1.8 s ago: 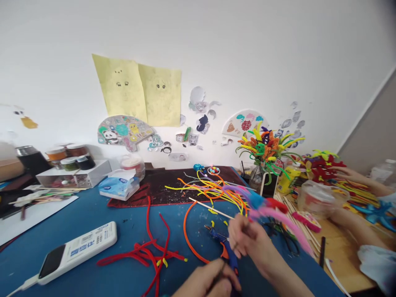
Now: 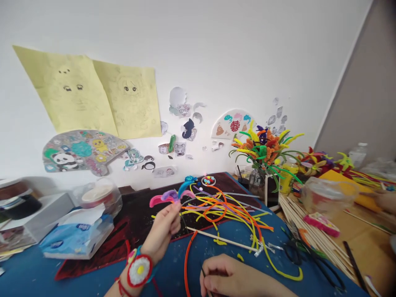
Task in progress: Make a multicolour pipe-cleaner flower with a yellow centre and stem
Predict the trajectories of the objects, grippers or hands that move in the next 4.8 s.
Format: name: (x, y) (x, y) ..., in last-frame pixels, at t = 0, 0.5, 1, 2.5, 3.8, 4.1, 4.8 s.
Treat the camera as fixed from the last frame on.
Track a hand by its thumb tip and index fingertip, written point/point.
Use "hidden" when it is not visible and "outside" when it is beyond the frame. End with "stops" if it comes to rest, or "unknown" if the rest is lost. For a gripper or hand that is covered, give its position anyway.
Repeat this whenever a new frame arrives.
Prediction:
multicolour pipe-cleaner flower on a green stem: (176, 199) (124, 177) (107, 178) (122, 190) (129, 188) (140, 189) (110, 186)
left hand: (182, 203)/(177, 216) (130, 179)/(127, 195) (110, 181)/(105, 196) (137, 200)/(125, 217) (152, 198)/(162, 210) (158, 199)/(169, 211) (127, 192)/(144, 187)
right hand: (201, 285)/outside outside unknown

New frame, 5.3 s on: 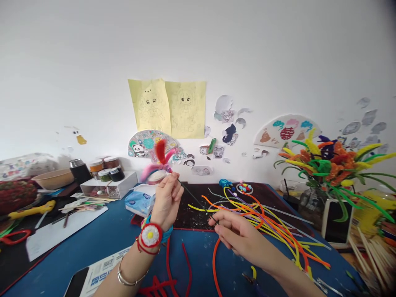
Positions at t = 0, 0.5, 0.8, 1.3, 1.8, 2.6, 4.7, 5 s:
multicolour pipe-cleaner flower on a green stem: (166, 167) (164, 174) (167, 173) (171, 165) (166, 171) (172, 163) (173, 175) (170, 173)
left hand: (178, 172)/(178, 179) (173, 172)/(179, 165) (170, 175)/(175, 164) (180, 173)/(184, 165) (182, 174)/(176, 183) (190, 178)/(192, 170) (201, 196)/(202, 180) (197, 195)/(192, 189)
right hand: (213, 224)/(209, 226) (215, 220)/(212, 224) (217, 216)/(213, 220) (220, 215)/(215, 217) (219, 223)/(214, 226) (224, 210)/(220, 217) (232, 222)/(222, 210) (234, 234)/(225, 226)

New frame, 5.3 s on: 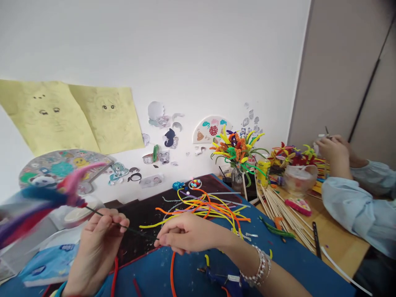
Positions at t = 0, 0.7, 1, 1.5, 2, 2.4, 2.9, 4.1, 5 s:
multicolour pipe-cleaner flower on a green stem: (74, 200) (71, 200) (76, 204) (108, 200) (92, 202) (73, 207) (46, 212) (33, 212) (58, 212)
left hand: (114, 214)/(110, 218) (112, 205)/(117, 207) (113, 204)/(112, 217) (124, 206)/(120, 214) (112, 206)/(121, 195) (93, 207)/(101, 201) (68, 204)/(73, 202) (46, 208)/(61, 216) (87, 207)/(95, 208)
right hand: (161, 242)/(156, 248) (164, 234)/(159, 233) (162, 249)/(155, 244) (163, 234)/(156, 245) (159, 234)/(148, 257) (166, 237)/(165, 236) (193, 209)/(191, 211) (175, 226)/(196, 235) (181, 215)/(188, 227)

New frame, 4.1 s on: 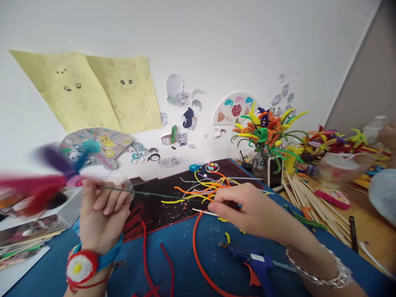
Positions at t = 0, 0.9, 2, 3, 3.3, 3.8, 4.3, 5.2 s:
multicolour pipe-cleaner flower on a green stem: (74, 180) (95, 183) (124, 167) (112, 182) (115, 183) (140, 178) (140, 186) (127, 194)
yellow pipe cleaner: (193, 196) (193, 196) (193, 196) (201, 199) (207, 213) (208, 228) (188, 241) (167, 259)
left hand: (84, 178)/(98, 186) (120, 180)/(127, 181) (129, 179)/(135, 176) (131, 181)/(132, 182) (136, 186)/(137, 182) (147, 192)/(160, 195) (153, 198)/(155, 207) (125, 197)/(119, 241)
right hand: (209, 205)/(232, 217) (210, 195)/(217, 207) (211, 188)/(208, 192) (183, 182)/(180, 187) (186, 195)/(174, 194) (165, 201)/(171, 205) (154, 183)/(161, 183) (126, 201)/(133, 204)

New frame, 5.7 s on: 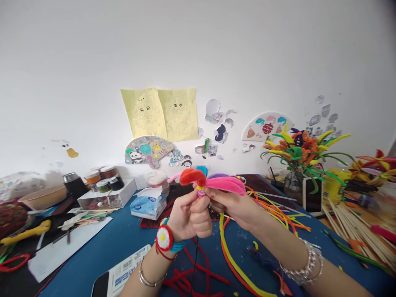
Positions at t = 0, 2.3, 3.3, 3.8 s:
multicolour pipe-cleaner flower on a green stem: (201, 185) hidden hidden outside

